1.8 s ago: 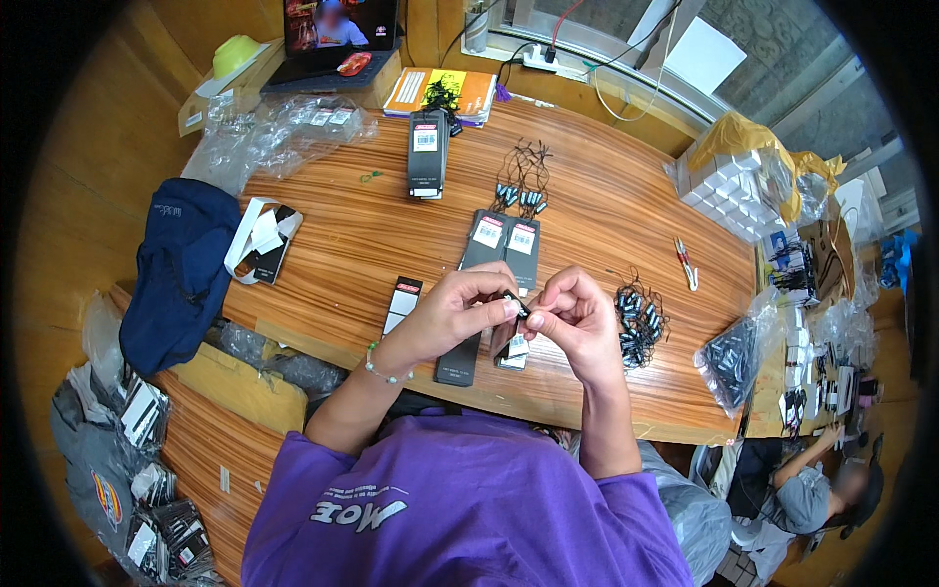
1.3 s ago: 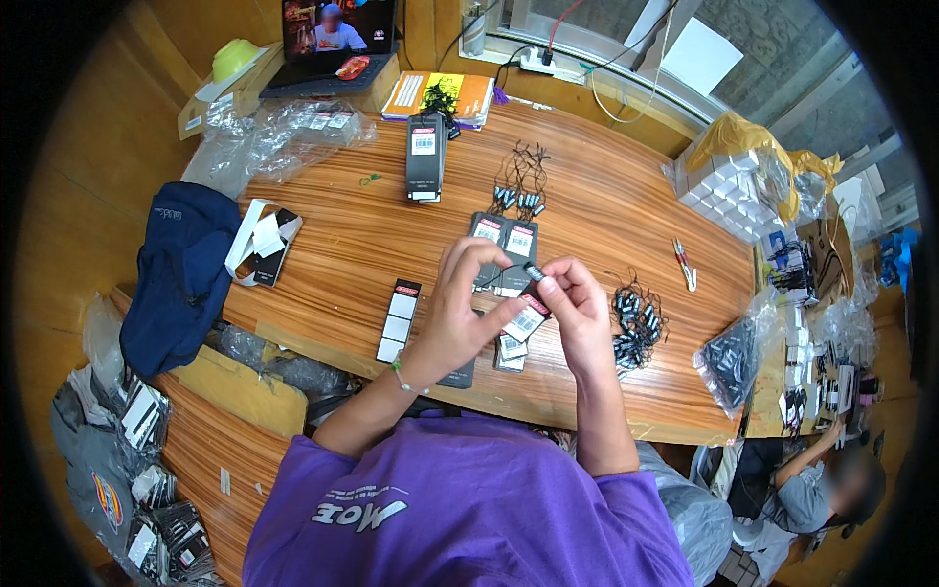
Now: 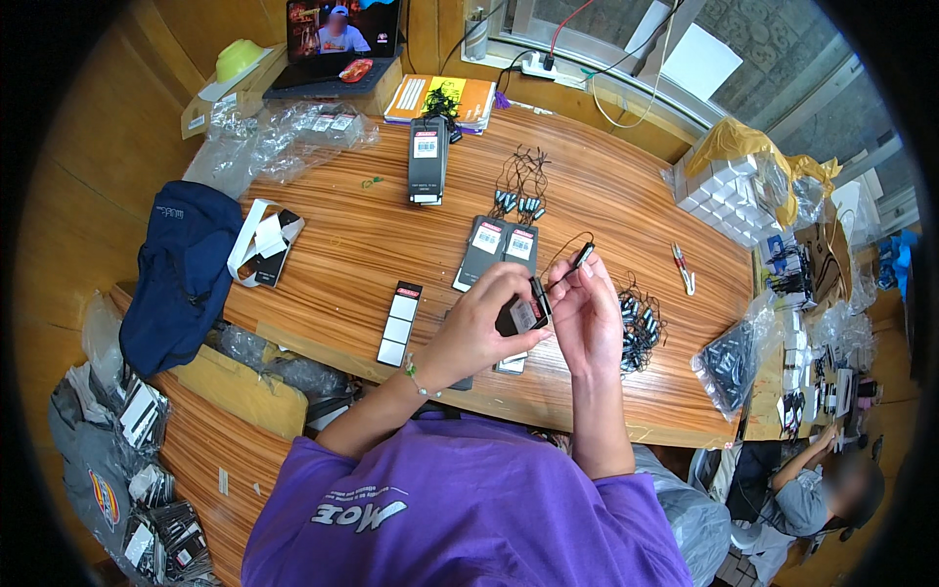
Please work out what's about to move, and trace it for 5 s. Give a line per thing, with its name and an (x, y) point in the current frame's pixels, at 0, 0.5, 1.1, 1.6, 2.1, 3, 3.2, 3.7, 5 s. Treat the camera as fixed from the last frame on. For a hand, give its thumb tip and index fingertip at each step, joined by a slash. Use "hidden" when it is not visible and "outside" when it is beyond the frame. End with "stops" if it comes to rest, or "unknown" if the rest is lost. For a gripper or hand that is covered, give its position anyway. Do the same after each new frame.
black hang tag set with barcode label: (524, 310) (517, 332) (522, 334) (524, 260) stops
black string with plastic seal: (582, 255) (579, 279) (586, 262) (563, 194) (537, 205) hidden hidden hidden hidden
large black logo tag: (462, 383) (462, 383) (462, 383) (462, 383) (462, 383) (462, 383) (464, 334) (462, 331) (521, 335)
left hand: (542, 337)/(529, 299) (541, 361)/(543, 313) (538, 308)/(546, 287) (533, 234)/(533, 222) (525, 238)/(517, 214) (458, 352)/(464, 300) (458, 351)/(462, 305) (458, 334)/(462, 310) (499, 346)/(503, 328)
right hand: (587, 265)/(578, 258) (604, 251)/(594, 249) (630, 228)/(619, 224) (618, 118)/(611, 116) (566, 132)/(561, 133) (513, 347)/(515, 321) (514, 347)/(517, 327) (525, 343)/(525, 331) (640, 313)/(645, 309)

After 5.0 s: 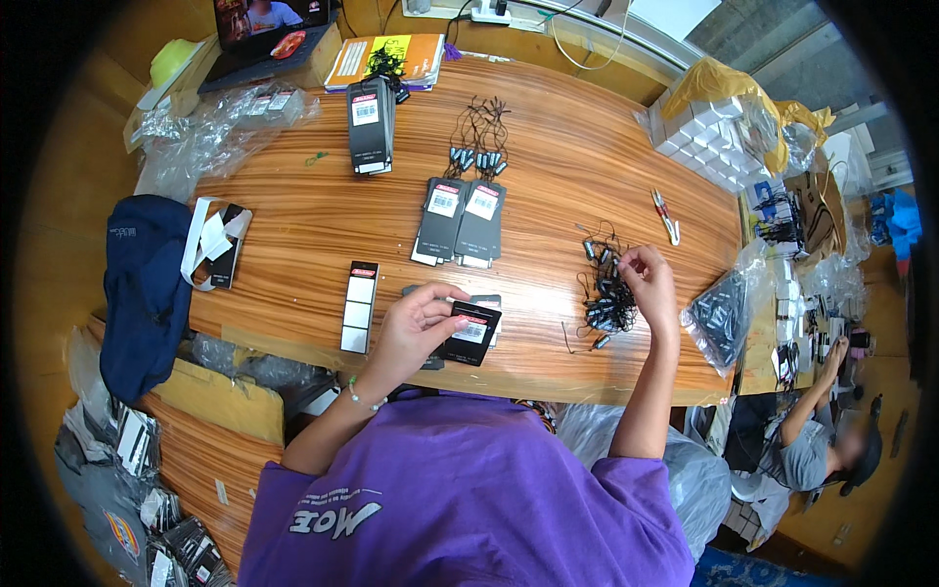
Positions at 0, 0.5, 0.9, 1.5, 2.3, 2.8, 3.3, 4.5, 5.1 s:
large black logo tag: (465, 333) (514, 317) (514, 320) (524, 328) (509, 328) (502, 287) (494, 289) (502, 290) (477, 289)
small barcode tag: (471, 329) (517, 315) (518, 319) (528, 326) (514, 319) (509, 279) (510, 275) hidden hidden
black string with plastic seal: (622, 266) (632, 269) (604, 301) (564, 315) (527, 284) (590, 273) (545, 291) (527, 281) (583, 266)
left hand: (465, 321)/(468, 300) (512, 312)/(520, 304) (514, 320)/(522, 310) (527, 320)/(535, 310) (509, 310)/(515, 293) (500, 274)/(502, 258) (505, 272)/(504, 256) (510, 296)/(516, 281) (404, 284)/(401, 244)
right hand: (621, 267)/(626, 263) (638, 266)/(641, 264) (605, 299)/(605, 295) (567, 316)/(561, 299) (631, 280)/(632, 259) (618, 261)/(614, 269) (524, 279)/(532, 281) (533, 287)/(535, 282) (650, 260)/(643, 250)

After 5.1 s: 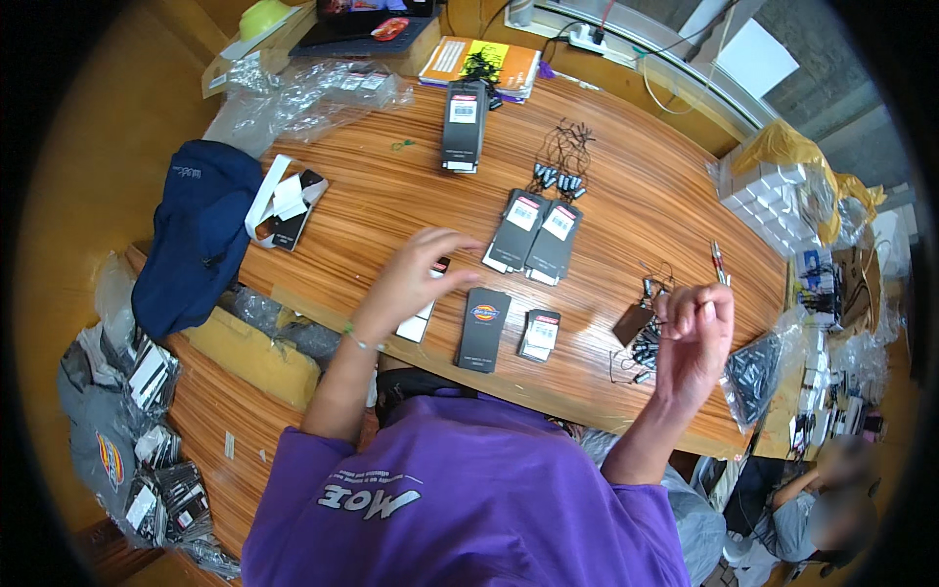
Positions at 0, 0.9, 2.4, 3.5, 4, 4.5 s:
large black logo tag: (563, 298) (537, 283) (565, 220) (554, 336) (579, 303) (611, 308)
small barcode tag: hidden (542, 277) hidden (574, 324) (590, 307) (608, 309)
black string with plastic seal: (651, 299) (587, 298) (614, 283) (576, 309) (594, 298) (604, 316)
left hand: (475, 284)/(478, 246) (535, 275)/(534, 260) (581, 297)/(599, 289) (571, 297)/(579, 293) (587, 307)/(585, 288) (606, 333)/(600, 304)
right hand: (711, 305)/(706, 295) (600, 304)/(613, 277) (637, 276)/(634, 274) (728, 290)/(717, 279) (729, 285)/(716, 270) (713, 288)/(708, 274)

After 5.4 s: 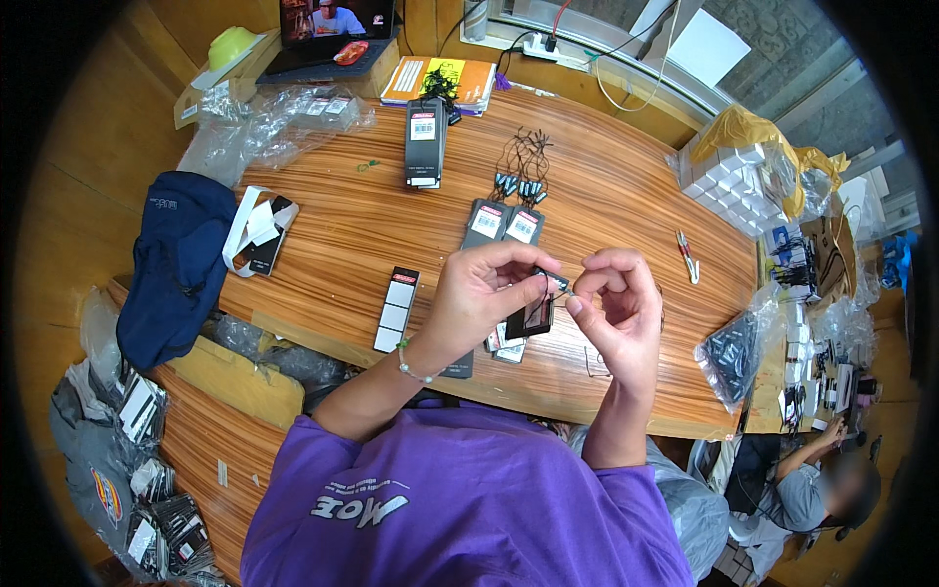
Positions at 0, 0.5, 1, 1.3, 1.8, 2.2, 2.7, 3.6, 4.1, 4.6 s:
large black logo tag: (530, 313) (542, 316) (541, 336) (528, 336) (552, 315) (540, 309) (505, 317) (476, 233) stops
small barcode tag: (537, 310) (543, 314) (536, 325) (532, 332) (566, 293) (559, 288) (517, 298) (481, 211) (487, 217) (485, 222)
black string with plastic seal: (555, 279) (558, 294) (559, 318) (557, 295) (609, 243) (627, 245) (584, 261) (533, 177) (511, 182) (501, 184)
left hand: (548, 283)/(556, 263) (551, 294)/(561, 286) (552, 308)/(562, 303) (548, 293)/(555, 286) (557, 302)/(559, 264) (552, 296)/(559, 260) (530, 306)/(546, 274) (486, 215)/(486, 189) (489, 221)/(485, 197) (497, 346)/(487, 318)
right hand: (570, 302)/(587, 260) (567, 308)/(585, 264) (561, 326)/(572, 293) (555, 299)/(554, 290) (605, 254)/(579, 263) (604, 245)/(591, 243) (622, 239)/(613, 237) (617, 145)/(618, 140) (562, 103)/(563, 101) (517, 148)/(524, 134)

